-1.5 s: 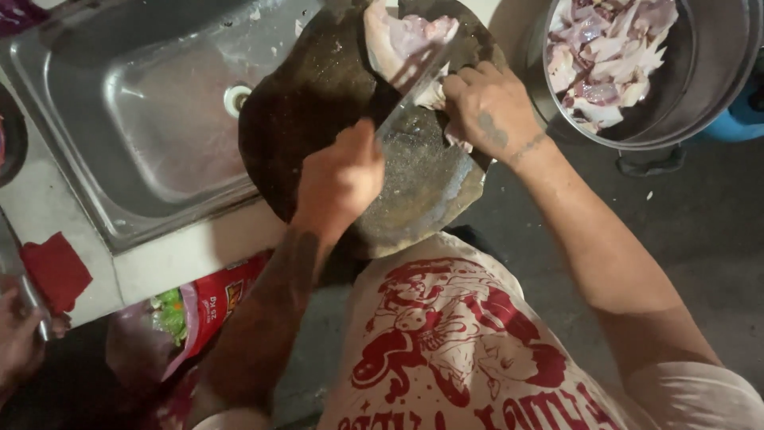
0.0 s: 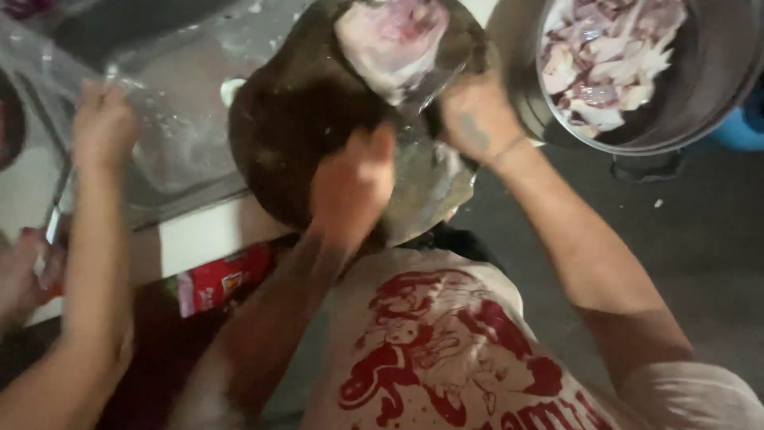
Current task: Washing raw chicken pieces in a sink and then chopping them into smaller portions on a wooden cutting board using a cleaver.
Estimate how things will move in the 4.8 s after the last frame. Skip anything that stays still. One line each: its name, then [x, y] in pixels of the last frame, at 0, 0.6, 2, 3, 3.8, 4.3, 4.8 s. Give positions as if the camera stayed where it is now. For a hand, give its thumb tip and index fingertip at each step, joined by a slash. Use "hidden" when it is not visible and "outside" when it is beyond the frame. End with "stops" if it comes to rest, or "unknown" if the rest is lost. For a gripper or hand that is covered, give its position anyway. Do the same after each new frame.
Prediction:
steel cleaver: [420, 98] [383, 90] [409, 71] [416, 124] stops
raw chicken wing: [442, 113] [432, 80] [440, 77] [400, 141] [293, 154] [197, 88] [144, 79]
left hand: [386, 129]/[396, 113] [365, 165]/[360, 143] [370, 141]/[368, 124] [404, 151]/[383, 116] [271, 128]/[275, 115] outside [156, 55]/[154, 39]
right hand: [460, 102]/[460, 109] [437, 95]/[451, 83] [469, 81]/[473, 53] [413, 145]/[425, 120] [294, 144]/[292, 127] [212, 90]/[207, 67] [118, 65]/[103, 55]

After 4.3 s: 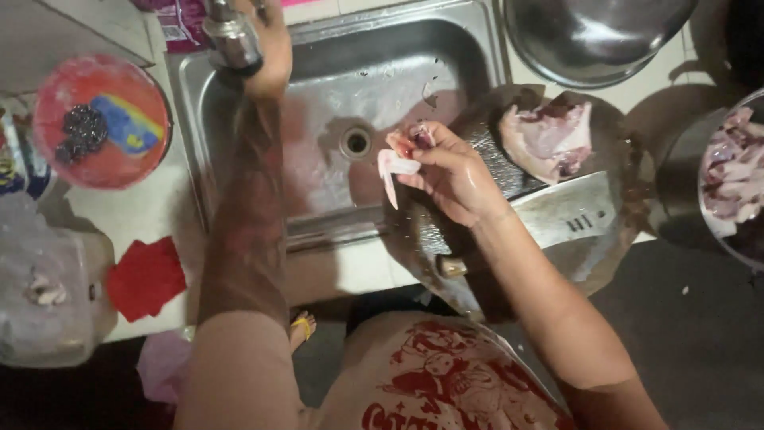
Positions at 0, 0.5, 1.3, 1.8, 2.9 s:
raw chicken wing: [401, 155] [306, 124] [294, 145] [292, 125] [287, 140]
chrome faucet: [233, 38] [246, 48] stops
left hand: [274, 5]/outside [319, 106]/[314, 89] [291, 109]/[288, 119] [297, 117]/[298, 107] [260, 97]/[263, 103]
right hand: [414, 159]/[417, 140] [302, 114]/[288, 102] [300, 108]/[281, 121] [281, 96]/[269, 110] [303, 125]/[296, 127]

